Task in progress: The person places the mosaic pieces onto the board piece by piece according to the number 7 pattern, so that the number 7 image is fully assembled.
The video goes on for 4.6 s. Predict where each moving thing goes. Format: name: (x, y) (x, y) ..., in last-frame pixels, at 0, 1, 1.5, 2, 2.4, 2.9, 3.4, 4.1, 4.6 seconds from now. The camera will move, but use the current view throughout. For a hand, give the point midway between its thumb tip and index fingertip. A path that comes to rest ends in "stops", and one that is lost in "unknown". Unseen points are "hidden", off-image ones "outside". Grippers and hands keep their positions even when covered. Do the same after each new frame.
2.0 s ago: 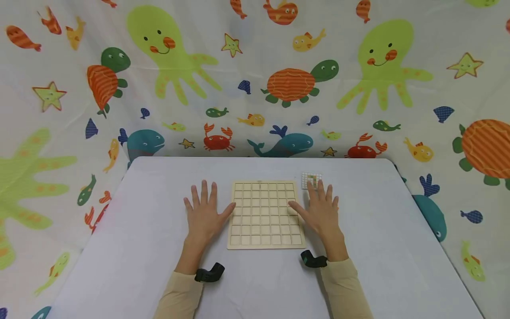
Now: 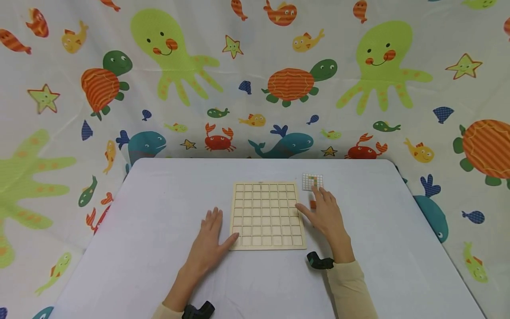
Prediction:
left hand: (223, 223) (230, 234) (231, 237) unknown
right hand: (301, 197) (306, 197) (315, 195) (317, 200) (312, 205) (312, 207) (311, 207) stops

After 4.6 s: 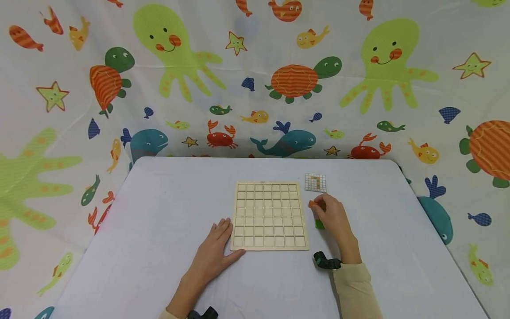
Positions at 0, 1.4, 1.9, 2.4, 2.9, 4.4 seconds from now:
orange square tile: (312, 204) (303, 200) (296, 197) (287, 195) (277, 195) (259, 194)
right hand: (310, 205) (300, 201) (293, 199) (283, 196) (273, 194) (255, 193)

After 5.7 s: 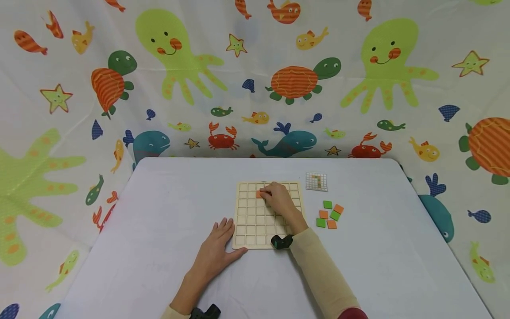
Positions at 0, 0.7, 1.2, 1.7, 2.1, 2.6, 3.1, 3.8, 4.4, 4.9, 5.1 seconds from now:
right hand: (255, 192) (255, 192) (257, 191) (262, 190) (266, 190) (277, 189) (290, 189) (298, 189) (305, 191) (310, 191) (313, 191)

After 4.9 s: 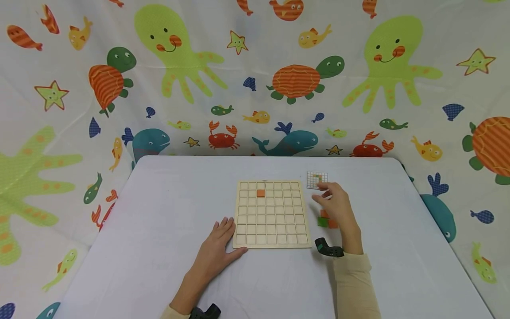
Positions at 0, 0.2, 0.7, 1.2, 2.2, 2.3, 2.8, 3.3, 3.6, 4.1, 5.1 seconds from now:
green square tile: (328, 204) (328, 204) (328, 204) (328, 204) (328, 202) (328, 203) (328, 202) (327, 202) (327, 200) (324, 197) (314, 193)
right hand: (311, 191) (314, 191) (321, 194) (325, 198) (326, 206) (326, 206) (326, 205) (326, 204) (326, 202) (324, 198) (314, 195)

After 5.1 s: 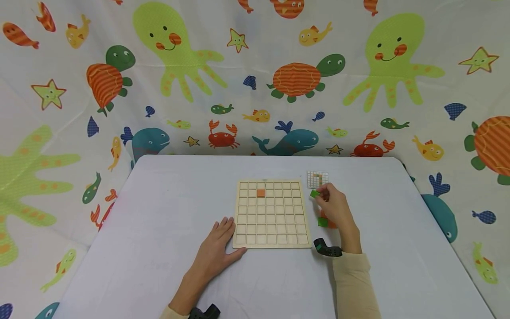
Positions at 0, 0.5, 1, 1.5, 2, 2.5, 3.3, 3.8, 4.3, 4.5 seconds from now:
green square tile: (314, 193) (310, 192) (303, 192) (294, 192) (285, 191) (278, 192) (270, 192) stops
right hand: (314, 195) (310, 194) (302, 193) (292, 193) (284, 192) (276, 192) (269, 192) stops

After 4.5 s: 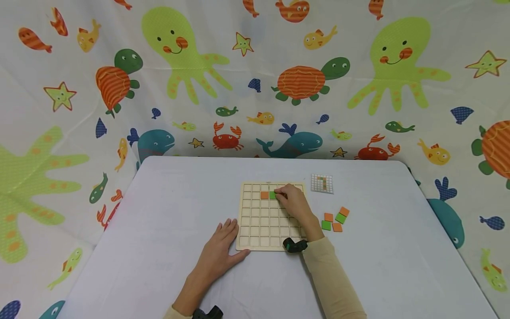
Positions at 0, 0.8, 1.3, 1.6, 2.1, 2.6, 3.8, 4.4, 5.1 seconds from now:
right hand: (270, 194) (270, 195) (271, 197) (272, 197) (275, 198) (279, 199) (297, 199) (304, 197) (315, 200)

